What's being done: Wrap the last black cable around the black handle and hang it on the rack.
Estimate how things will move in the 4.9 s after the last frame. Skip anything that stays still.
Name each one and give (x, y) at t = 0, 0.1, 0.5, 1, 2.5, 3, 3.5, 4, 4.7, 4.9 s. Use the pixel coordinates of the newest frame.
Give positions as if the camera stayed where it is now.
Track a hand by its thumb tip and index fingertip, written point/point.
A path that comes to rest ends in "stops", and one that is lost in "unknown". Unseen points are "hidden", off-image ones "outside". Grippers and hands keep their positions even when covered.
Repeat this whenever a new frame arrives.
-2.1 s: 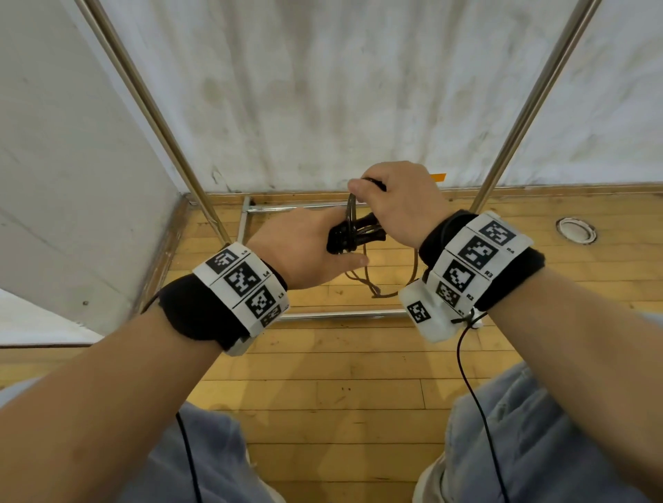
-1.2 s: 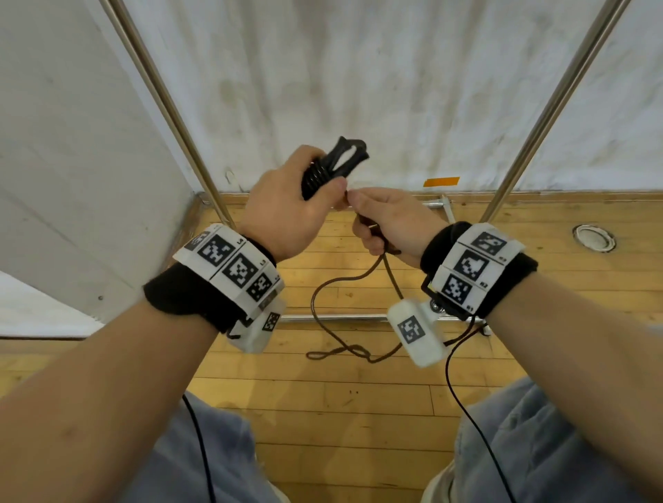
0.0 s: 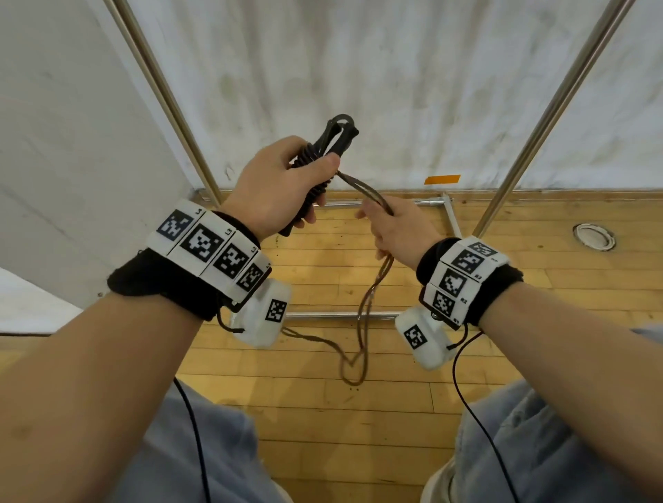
black jump rope handles with cable: (313, 171) (306, 163) (308, 165) (317, 214) (322, 174) (295, 179) (342, 236) (349, 225) (326, 179) (312, 175)
left hand: (333, 151)/(326, 163) (326, 144)/(319, 152) (328, 154)/(324, 156) (326, 227)/(319, 208) (349, 171)/(333, 162) (311, 180)/(295, 156) (350, 246)/(351, 228) (372, 232)/(367, 220) (355, 175)/(340, 174) (337, 175)/(321, 167)
right hand: (360, 199)/(356, 218) (346, 204)/(354, 207) (346, 196)/(361, 243) (339, 209)/(347, 234) (327, 218)/(323, 228) (333, 217)/(340, 244) (354, 193)/(366, 216) (366, 175)/(372, 200) (358, 177)/(346, 189) (339, 217)/(348, 237)

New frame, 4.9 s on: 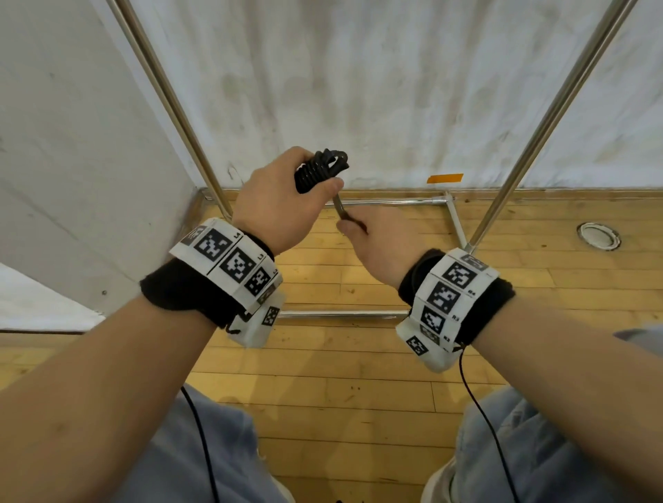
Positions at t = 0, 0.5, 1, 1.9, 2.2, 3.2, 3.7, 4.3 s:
black jump rope handles with cable: (313, 174) (301, 188) (338, 231) (313, 170) (310, 178) (327, 183) (320, 200) (319, 187)
left hand: (337, 174)/(322, 166) (316, 192)/(296, 174) (361, 245)/(354, 229) (348, 162)/(315, 176) (342, 176)/(302, 180) (328, 188)/(327, 192) (343, 206)/(336, 190) (330, 198)/(319, 172)
right hand: (340, 216)/(348, 236) (339, 209)/(346, 233) (349, 188)/(353, 209) (338, 204)/(326, 223) (335, 206)/(326, 224) (356, 191)/(345, 212) (355, 202)/(351, 222) (344, 208)/(339, 228)

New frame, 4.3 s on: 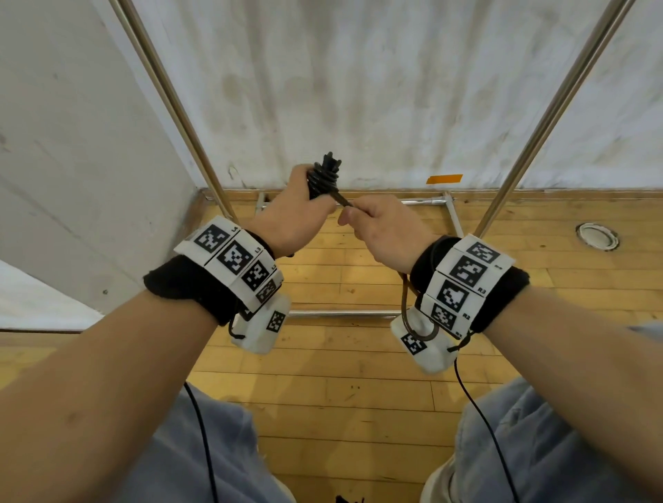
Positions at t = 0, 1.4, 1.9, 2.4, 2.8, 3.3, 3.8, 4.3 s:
black jump rope handles with cable: (319, 187) (308, 191) (309, 173) (300, 163) (303, 169) (318, 181) (327, 201) (321, 189)
left hand: (330, 198)/(320, 171) (319, 189)/(314, 179) (323, 168)/(322, 168) (316, 154)/(309, 151) (322, 167)/(304, 159) (327, 181)/(310, 176) (346, 204)/(331, 179) (347, 202)/(335, 182)
right hand: (344, 207)/(339, 227) (356, 200)/(344, 221) (366, 197)/(368, 219) (352, 179)/(360, 202) (366, 171)/(367, 204) (347, 185)/(346, 220) (369, 173)/(361, 204) (355, 187)/(353, 201)

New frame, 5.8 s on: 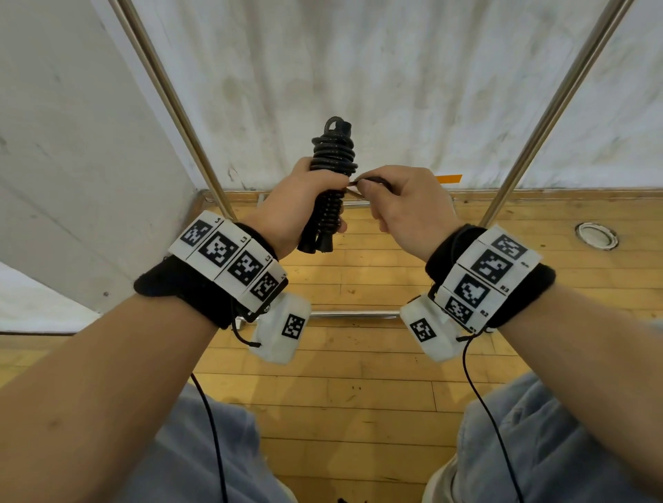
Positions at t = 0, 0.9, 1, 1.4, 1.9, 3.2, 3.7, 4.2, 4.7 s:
black jump rope handles with cable: (328, 178) (324, 172) (325, 172) (337, 179) (334, 187) (336, 182) (343, 181) (335, 193) (336, 171)
left hand: (346, 180)/(340, 170) (338, 163)/(332, 163) (339, 164)/(333, 162) (368, 210)/(346, 159) (360, 195)/(345, 174) (356, 180)/(355, 172) (349, 176)/(356, 165) (341, 159)/(351, 186) (340, 162)/(342, 159)
right hand: (363, 178)/(352, 189) (352, 182)/(352, 210) (350, 187)/(351, 211) (344, 191)/(357, 213) (359, 183)/(357, 174) (349, 189)/(355, 180) (353, 189)/(362, 181) (350, 195)/(348, 187) (350, 185)/(353, 193)

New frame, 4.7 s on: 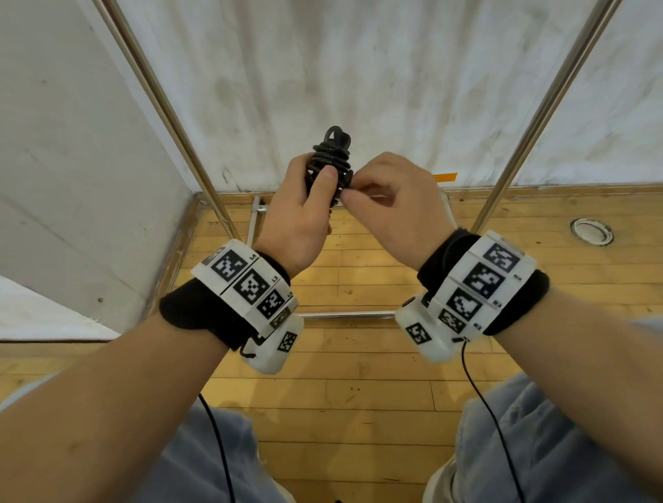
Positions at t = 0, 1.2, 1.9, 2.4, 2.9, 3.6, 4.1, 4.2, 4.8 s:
black jump rope handles with cable: (327, 173) (320, 186) (332, 184) (311, 183) (316, 188) (320, 194) (318, 196) (317, 192) (320, 199)
left hand: (331, 164)/(334, 161) (350, 177)/(327, 163) (352, 178)/(350, 190) (339, 171)/(323, 169) (355, 182)/(338, 177) (351, 188)/(342, 182) (360, 181)/(339, 175) (356, 181)/(341, 177) (356, 179)/(336, 181)
right hand: (342, 187)/(346, 195) (347, 191)/(334, 204) (369, 179)/(359, 192) (337, 198)/(342, 211) (348, 185)/(355, 216) (345, 198)/(346, 228) (341, 199)/(337, 209) (342, 194)/(333, 207) (343, 203)/(345, 219)

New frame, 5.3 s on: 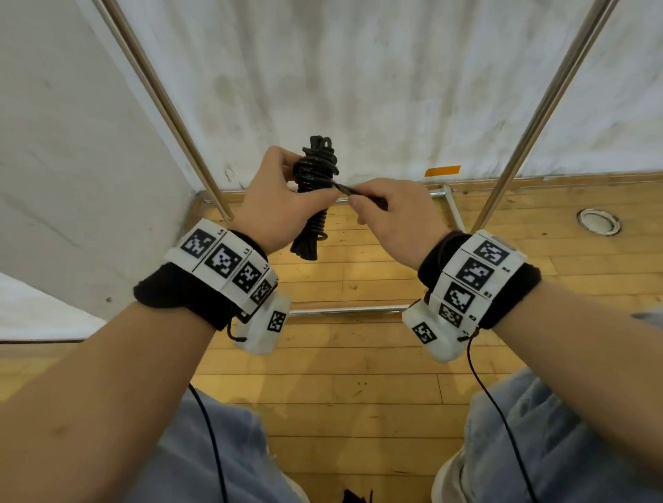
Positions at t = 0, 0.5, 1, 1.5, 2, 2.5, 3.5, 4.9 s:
black jump rope handles with cable: (314, 190) (330, 191) (322, 176) (327, 176) (336, 178) (344, 178) (342, 192) (349, 184)
left hand: (340, 185)/(310, 164) (337, 188)/(326, 168) (347, 182)/(322, 149) (355, 183)/(327, 149) (348, 186)/(337, 156) (350, 169)/(347, 151) (361, 187)/(359, 166) (357, 168)/(368, 159)
right hand: (351, 191)/(343, 194) (353, 176)/(360, 191) (357, 174)/(345, 186) (341, 178)/(338, 185) (364, 166)/(362, 158) (365, 169)/(359, 156) (359, 184)/(361, 177) (362, 178)/(369, 168)

